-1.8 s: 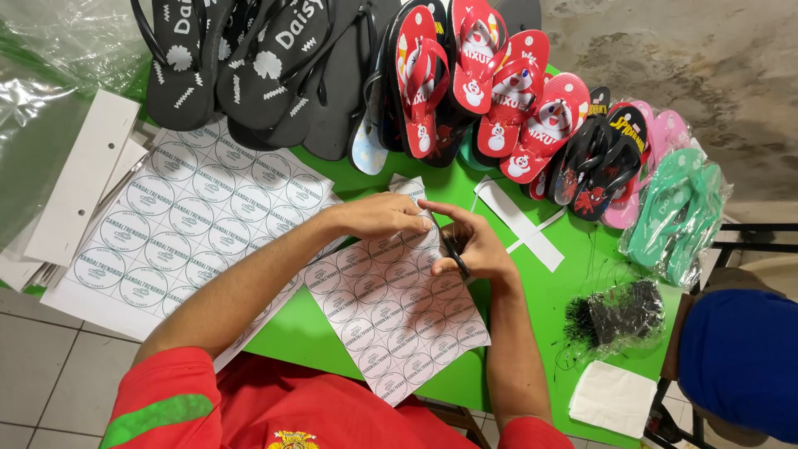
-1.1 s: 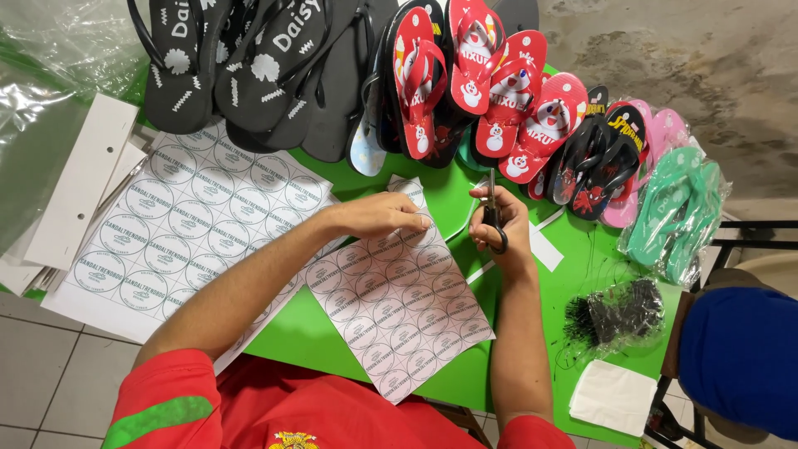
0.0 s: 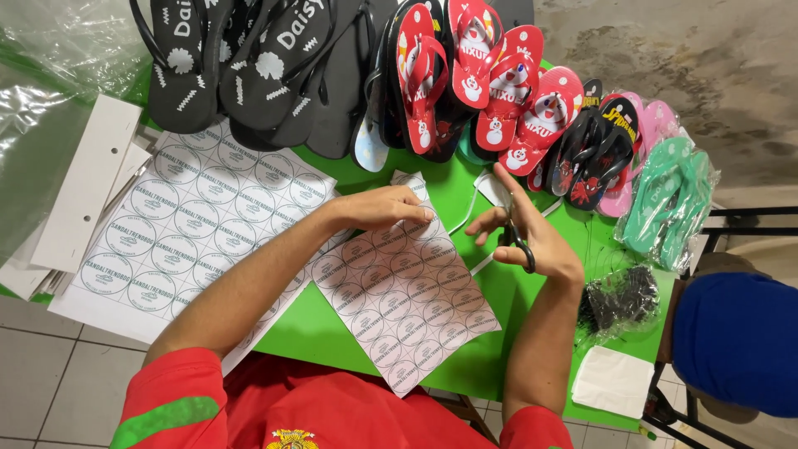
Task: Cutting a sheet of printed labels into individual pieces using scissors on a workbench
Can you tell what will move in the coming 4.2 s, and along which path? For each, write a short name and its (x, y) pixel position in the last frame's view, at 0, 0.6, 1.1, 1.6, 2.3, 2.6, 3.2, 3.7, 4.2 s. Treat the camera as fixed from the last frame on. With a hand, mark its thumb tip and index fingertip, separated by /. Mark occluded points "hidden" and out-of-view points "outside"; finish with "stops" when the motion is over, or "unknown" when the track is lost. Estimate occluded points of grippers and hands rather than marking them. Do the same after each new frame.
printed label sheet: (405, 293) (408, 293) (414, 293) (417, 289) (430, 280) (457, 254) (469, 241) (494, 237) (446, 98)
black-handled scissors: (514, 233) (535, 244) (572, 233) (589, 224) (609, 227) (634, 225) (646, 227) (656, 229) (541, 235)
left hand: (433, 219)/(401, 226) (432, 218)/(405, 231) (432, 218)/(405, 230) (433, 218)/(407, 232) (438, 209)/(407, 224) (428, 184)/(407, 208) (443, 177)/(469, 178) (439, 200)/(451, 199) (372, 137)/(387, 125)
right hand: (492, 261)/(496, 166) (476, 265)/(576, 156) (547, 255)/(607, 157) (639, 245)/(646, 170) (684, 266)/(631, 162) (614, 259)/(632, 173) (635, 240)/(668, 174) (658, 249)/(661, 187) (525, 250)/(523, 195)

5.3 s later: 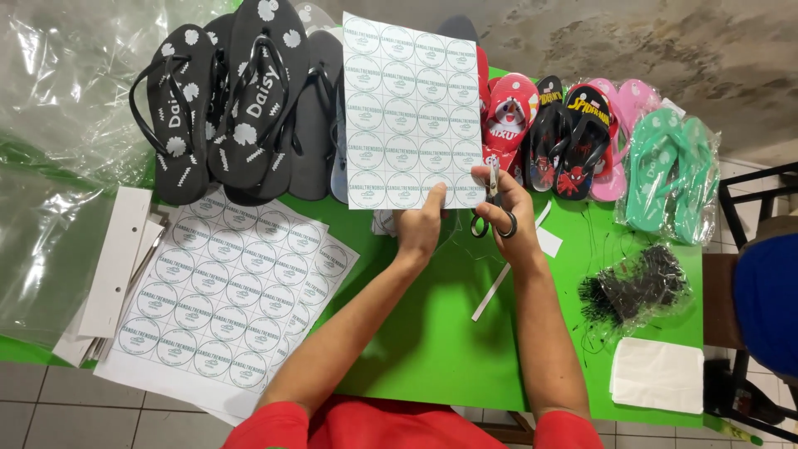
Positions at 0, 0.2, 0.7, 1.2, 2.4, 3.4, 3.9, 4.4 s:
printed label sheet: (413, 117) (416, 119) (413, 106) (405, 89) (407, 116) (413, 115) stops
black-handled scissors: (493, 202) (496, 200) (500, 200) (483, 221) (469, 220) stops
left hand: (446, 186)/(442, 189) (457, 170)/(456, 184) (449, 180)/(440, 173) (445, 163)/(451, 178) (462, 200)/(459, 220) (470, 198)/(465, 219) (463, 200)/(459, 220) (463, 204)/(458, 214)
right hand: (474, 205)/(476, 168) (477, 204)/(481, 169) (495, 212)/(486, 168) (486, 255)/(458, 204) (447, 236)/(453, 221) stops

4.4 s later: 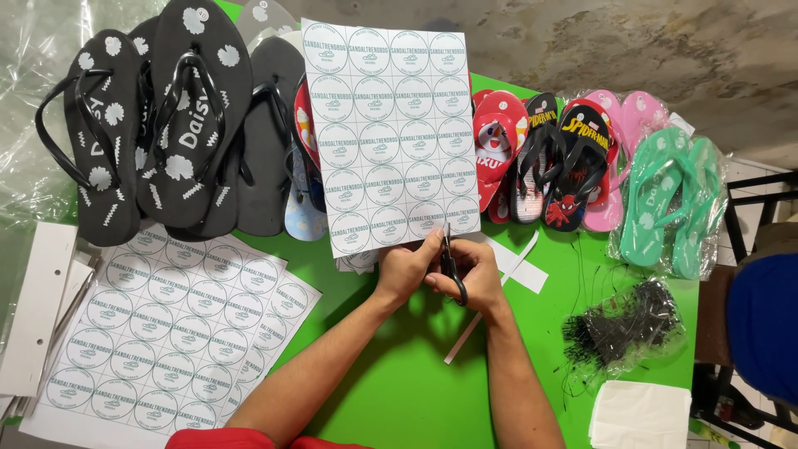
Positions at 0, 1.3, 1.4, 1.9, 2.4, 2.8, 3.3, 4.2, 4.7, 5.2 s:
left hand: (441, 243)/(436, 252) (438, 227)/(438, 249) (439, 221)/(437, 242) (442, 231)/(440, 249) (446, 228)/(442, 245) (443, 231)/(436, 241) (443, 231)/(438, 242) (444, 229)/(440, 244) (441, 227)/(440, 243) (447, 221)/(436, 229)
right hand: (425, 278)/(432, 264) (425, 276)/(433, 251) stops

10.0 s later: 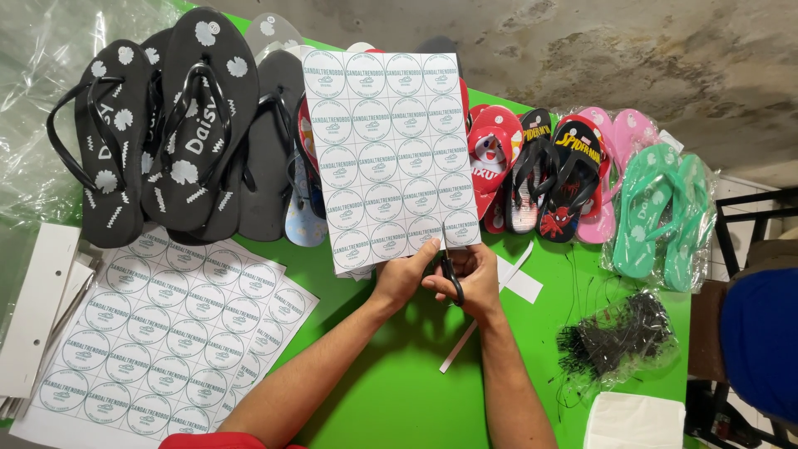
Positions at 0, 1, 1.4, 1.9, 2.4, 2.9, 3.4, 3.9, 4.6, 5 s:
left hand: (444, 236)/(433, 230) (445, 235)/(431, 228) (442, 236)/(432, 228) (450, 219)/(441, 235) (450, 222)/(440, 236) (451, 237)/(444, 247) (447, 232)/(441, 239) (450, 242)/(446, 254) (450, 243)/(447, 255) (451, 233)/(445, 244)

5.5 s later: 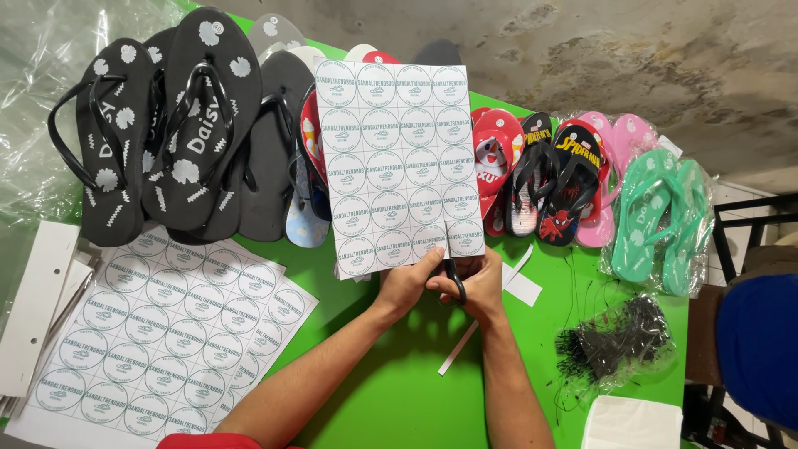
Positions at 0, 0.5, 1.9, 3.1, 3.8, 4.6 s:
printed label sheet: (400, 167) (389, 155) (444, 173) (469, 158) (471, 162) (469, 167)
black-handled scissors: (450, 266) (445, 276) (504, 254) (469, 276) (455, 279) (450, 276)
left hand: (454, 243)/(446, 252) (437, 244)/(409, 220) (404, 247)/(403, 248) (423, 236)/(412, 227) (437, 241)/(429, 232) (434, 244)/(424, 234)
right hand: (426, 281)/(448, 264) (423, 306)/(434, 251) (471, 253)/(498, 243) (459, 313)/(449, 276) (436, 301)/(437, 281) (425, 294)/(432, 276)

